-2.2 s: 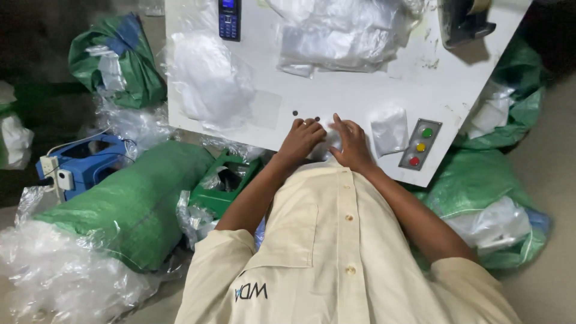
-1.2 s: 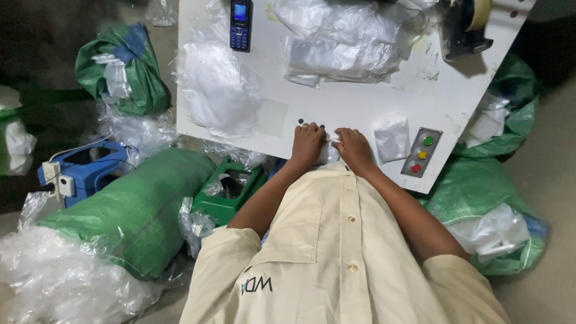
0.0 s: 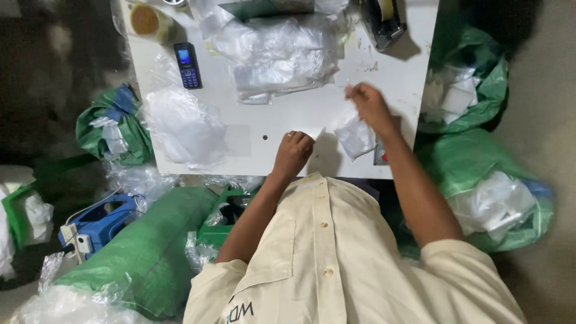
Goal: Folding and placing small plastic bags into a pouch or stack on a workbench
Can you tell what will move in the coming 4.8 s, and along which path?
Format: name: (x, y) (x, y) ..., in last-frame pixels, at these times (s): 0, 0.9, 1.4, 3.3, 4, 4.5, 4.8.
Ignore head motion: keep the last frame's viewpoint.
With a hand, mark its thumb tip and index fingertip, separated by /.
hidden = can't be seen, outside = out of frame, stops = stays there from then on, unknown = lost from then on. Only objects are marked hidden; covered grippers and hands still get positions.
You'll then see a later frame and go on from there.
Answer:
small folded plastic bag bundle: (315, 140) (327, 149) (467, 95) hidden hidden hidden hidden
small folded plastic bag bundle: (355, 137) (355, 137) (357, 131) (318, 98) (322, 117) stops
bundle of small clear plastic bags: hidden hidden hidden hidden outside (384, 85) (327, 164)
bundle of small clear plastic bags: hidden hidden hidden hidden (181, 18) (297, 123) (292, 136)
left hand: (310, 143)/(312, 144) (318, 137)/(310, 132) (347, 125)/(338, 118) (302, 93)/(297, 74) (198, 30)/(192, 24) (287, 111)/(271, 97) (293, 166)/(267, 152)
right hand: (351, 92)/(349, 98) (324, 139)/(338, 140) (471, 103)/(481, 98) unknown

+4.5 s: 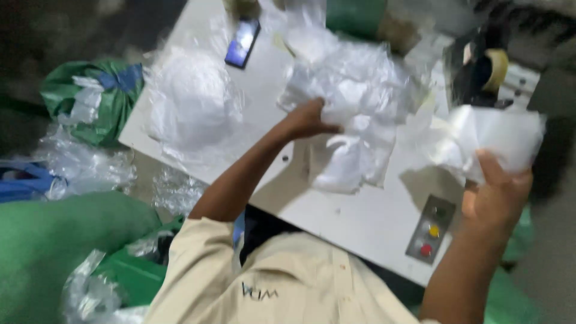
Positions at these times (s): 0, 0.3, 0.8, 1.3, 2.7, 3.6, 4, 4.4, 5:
bundle of small clear plastic bags: (491, 140) (389, 210) (315, 290) (331, 252) (334, 215) (375, 209) (376, 218) (353, 240) (359, 240)
bundle of small clear plastic bags: (340, 153) (326, 165) stops
left hand: (339, 130)/(323, 109) (327, 198)/(311, 155) (308, 273)/(296, 288) (324, 253)/(324, 229) (330, 190)/(329, 203) (367, 226)/(373, 213) (362, 210)/(368, 196) (356, 221)/(350, 215) (358, 226)/(354, 224)
right hand: (479, 154)/(505, 146) (395, 248)/(406, 229) (314, 307)/(317, 277) (314, 265)/(323, 243) (337, 219)/(335, 218) (396, 224)/(397, 213) (365, 237)/(382, 217) (367, 231)/(368, 219) (376, 218)/(382, 200)

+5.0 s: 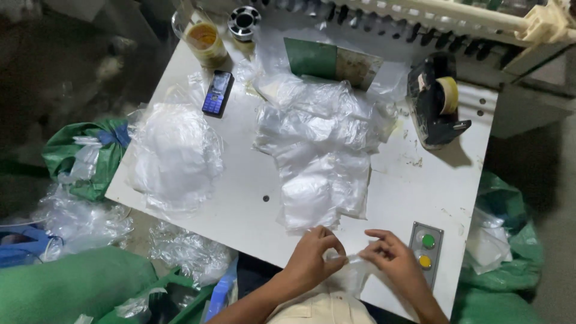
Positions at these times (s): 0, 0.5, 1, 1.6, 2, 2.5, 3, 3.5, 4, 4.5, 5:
bundle of small clear plastic bags: (349, 274) (375, 238) (373, 233) (378, 229) (418, 237) (394, 198) stops
bundle of small clear plastic bags: (308, 197) (308, 197) (308, 197) (308, 197) (308, 197) (324, 183) (335, 259) (321, 220) (343, 213) (329, 219) (323, 221)
single clear plastic pouch: hidden hidden hidden hidden hidden hidden hidden hidden (189, 175) (259, 203) (303, 209)
left hand: (345, 258)/(340, 256) (373, 253)/(369, 256) (372, 247)/(366, 251) (384, 250)/(379, 252) (329, 209)/(327, 210) (311, 196)/(302, 192) (309, 257)/(292, 276) (313, 234)/(320, 231) (195, 181)/(190, 186) (279, 213)/(276, 212) (295, 201)/(300, 208)
right hand: (365, 248)/(370, 229) (472, 118)/(471, 128) (460, 140)/(458, 147) (392, 247)/(387, 260) (408, 241)/(416, 243) (346, 231)/(362, 207) (364, 265)/(366, 238) (325, 244)/(334, 226) (335, 224)/(337, 214) (321, 233)/(325, 220) (322, 241)/(321, 232)

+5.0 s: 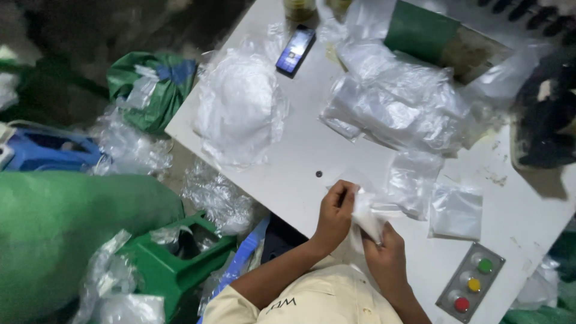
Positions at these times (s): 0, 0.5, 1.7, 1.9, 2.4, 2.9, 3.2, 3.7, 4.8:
small folded plastic bag bundle: (412, 183) (412, 183) (412, 183) (412, 183) (412, 183) (412, 183) (412, 183) (412, 183) (418, 198)
bundle of small clear plastic bags: (455, 212) (455, 212) (455, 212) (455, 212) (455, 212) (455, 212) (455, 212) (455, 212) (455, 230)
bundle of small clear plastic bags: (371, 214) (416, 214) (380, 213) (375, 211) (366, 243) (374, 245) (399, 233) (414, 217) (508, 215)
single clear plastic pouch: (356, 198) (387, 208) (371, 213) (368, 211) (359, 244) (362, 245) (376, 230) (391, 214) (480, 209)
left hand: (352, 188)/(355, 197) (351, 184)/(354, 195) (369, 220)/(375, 206) (364, 219)/(366, 200) (362, 231)/(361, 219) (355, 228)/(351, 222) (367, 226)/(363, 226) (386, 230)/(386, 234) (409, 192)/(411, 177)
right hand: (367, 235)/(366, 225) (384, 224)/(388, 215) (386, 217)/(391, 210) (369, 217)/(376, 205) (363, 241)/(378, 213) (370, 231)/(373, 228) (512, 187)/(522, 186) (553, 174)/(559, 184) (465, 219)/(492, 220)

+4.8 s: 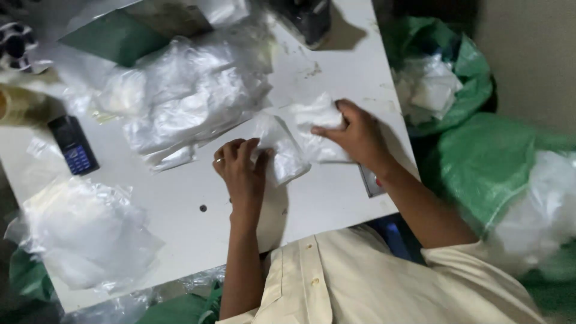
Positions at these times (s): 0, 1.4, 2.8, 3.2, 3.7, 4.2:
small folded plastic bag bundle: (280, 149) (288, 219) (286, 227) (248, 194) (264, 188) (313, 185)
left hand: (269, 153)/(257, 143) (276, 220)/(269, 209) (271, 219)/(265, 220) (250, 209)/(249, 217) (273, 199)/(273, 206) (286, 183)/(282, 183)
right hand: (314, 136)/(332, 115) (294, 214)/(281, 187) (282, 213)/(274, 197) outside (325, 86)/(332, 96) (316, 184)/(324, 175)

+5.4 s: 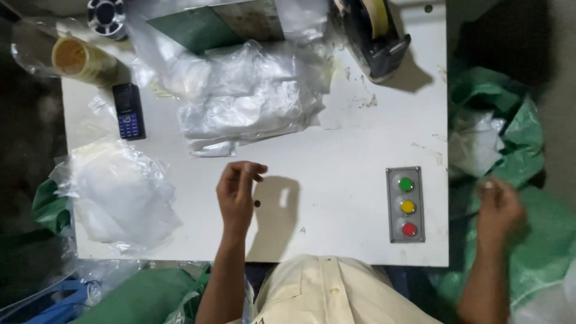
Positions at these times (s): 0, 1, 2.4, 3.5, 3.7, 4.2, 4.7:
bundle of small clear plastic bags: hidden (316, 27) (333, 247) (341, 200) (337, 204) (327, 212) (322, 210)
bundle of small clear plastic bags: hidden (101, 28) (257, 189) stops
single clear plastic pouch: hidden hidden hidden hidden (157, 217) (174, 206) (286, 217)
left hand: (251, 165)/(258, 169) (127, 43)/(118, 47) (320, 281)/(314, 275) (168, 220)/(161, 221) (149, 217)/(154, 222) (194, 216)/(190, 220) (268, 202)/(275, 207)
right hand: (488, 189)/(489, 186) (335, 56)/(347, 34) (347, 254)/(345, 224) (333, 217)/(341, 194) (330, 217)/(338, 193) (318, 222)/(326, 201) (317, 223)/(322, 208)

